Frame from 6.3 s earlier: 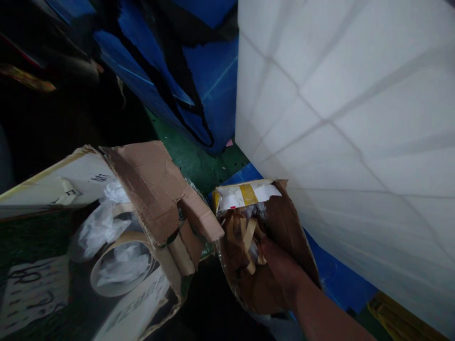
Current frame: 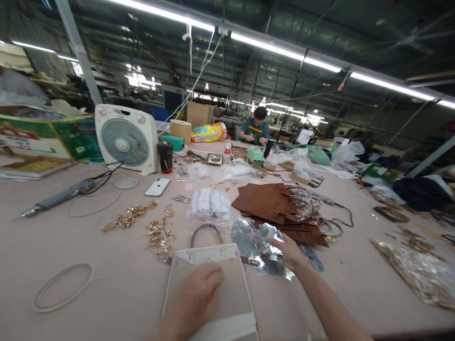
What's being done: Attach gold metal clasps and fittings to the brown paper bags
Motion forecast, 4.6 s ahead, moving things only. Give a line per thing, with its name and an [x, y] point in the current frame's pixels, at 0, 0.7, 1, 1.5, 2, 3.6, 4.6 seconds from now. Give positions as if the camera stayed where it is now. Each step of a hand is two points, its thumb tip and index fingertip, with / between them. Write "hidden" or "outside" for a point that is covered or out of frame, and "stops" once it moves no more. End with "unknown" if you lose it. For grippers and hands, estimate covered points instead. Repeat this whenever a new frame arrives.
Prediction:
bunch of silver metal plates: [269, 244] [260, 255] [258, 258] stops
left hand: [222, 287]/[232, 287] [186, 283]/[193, 280] [184, 284]/[191, 282] [182, 284]/[189, 285] [185, 283]/[191, 283] [171, 285]/[166, 265] [169, 285]/[170, 267]
right hand: [269, 238]/[271, 235] [274, 246]/[270, 234] [277, 251]/[275, 240] [274, 251]/[274, 240] [280, 249]/[279, 244] [281, 273]/[278, 265] unknown

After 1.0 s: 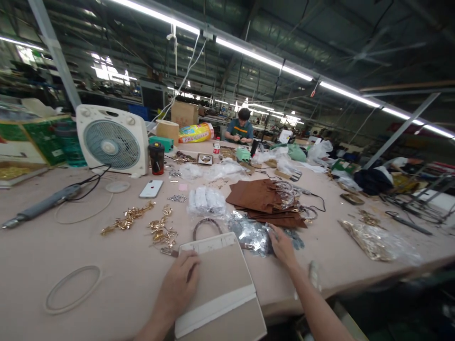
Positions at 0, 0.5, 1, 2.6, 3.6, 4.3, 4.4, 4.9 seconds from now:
left hand: [196, 265]/[202, 264] [194, 266]/[200, 267] [196, 266]/[201, 266] [185, 268]/[176, 253] [182, 268]/[180, 255] [176, 272]/[175, 253] [176, 271]/[175, 253] [176, 283]/[175, 260]
right hand: [268, 234]/[266, 226] [265, 234]/[265, 227] [270, 233]/[269, 230] [272, 249]/[270, 244] unknown

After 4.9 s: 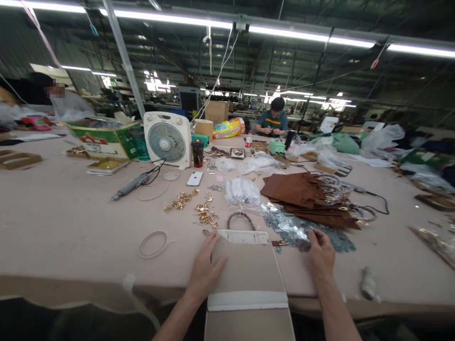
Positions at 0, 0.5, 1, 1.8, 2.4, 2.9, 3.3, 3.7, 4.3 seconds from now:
small silver backing plate: [310, 236] [271, 241] [271, 238] [277, 242] [266, 240] stops
left hand: [222, 254]/[221, 236] [255, 254]/[260, 236] [265, 243]/[267, 243] [266, 245]/[268, 240] [267, 246]/[266, 238] [264, 246]/[266, 237] [264, 247]/[266, 238] [264, 246]/[265, 237] [250, 241]/[257, 225]
right hand: [310, 231]/[310, 230] [274, 240]/[271, 237] [276, 237]/[273, 238] [282, 236]/[278, 235] [269, 237]/[266, 238] [266, 237]/[265, 236] [268, 238]/[264, 239] [267, 239]/[264, 239] [268, 240]/[265, 235]

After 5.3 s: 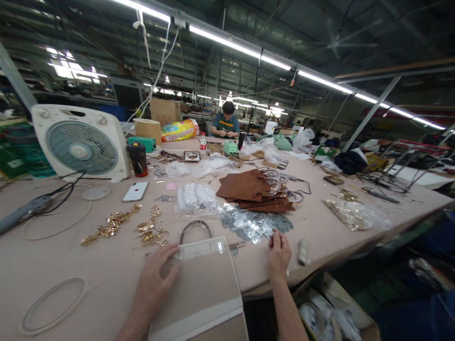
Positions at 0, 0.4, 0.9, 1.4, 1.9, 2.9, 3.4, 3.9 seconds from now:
left hand: [178, 262]/[179, 251] [175, 262]/[178, 251] [172, 262]/[177, 250] [169, 267]/[177, 252] [171, 269]/[176, 251] [176, 262]/[175, 250] [171, 259]/[171, 254] [170, 260]/[169, 264]
right hand: [276, 234]/[271, 231] [256, 228]/[253, 223] [247, 227]/[246, 225] [244, 229]/[243, 227] [250, 226]/[249, 223] [252, 224]/[248, 223] [253, 226]/[250, 223] [248, 238]/[244, 234]

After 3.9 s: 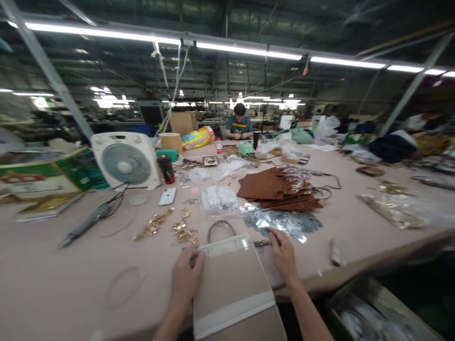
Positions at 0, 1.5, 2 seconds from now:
small silver backing plate: [269, 232] [204, 265] [204, 266]
left hand: [203, 253]/[203, 257] [199, 265]/[203, 261] [204, 271]/[204, 264]
right hand: [273, 235]/[269, 231] [207, 266]/[204, 264] [209, 264]/[204, 262]

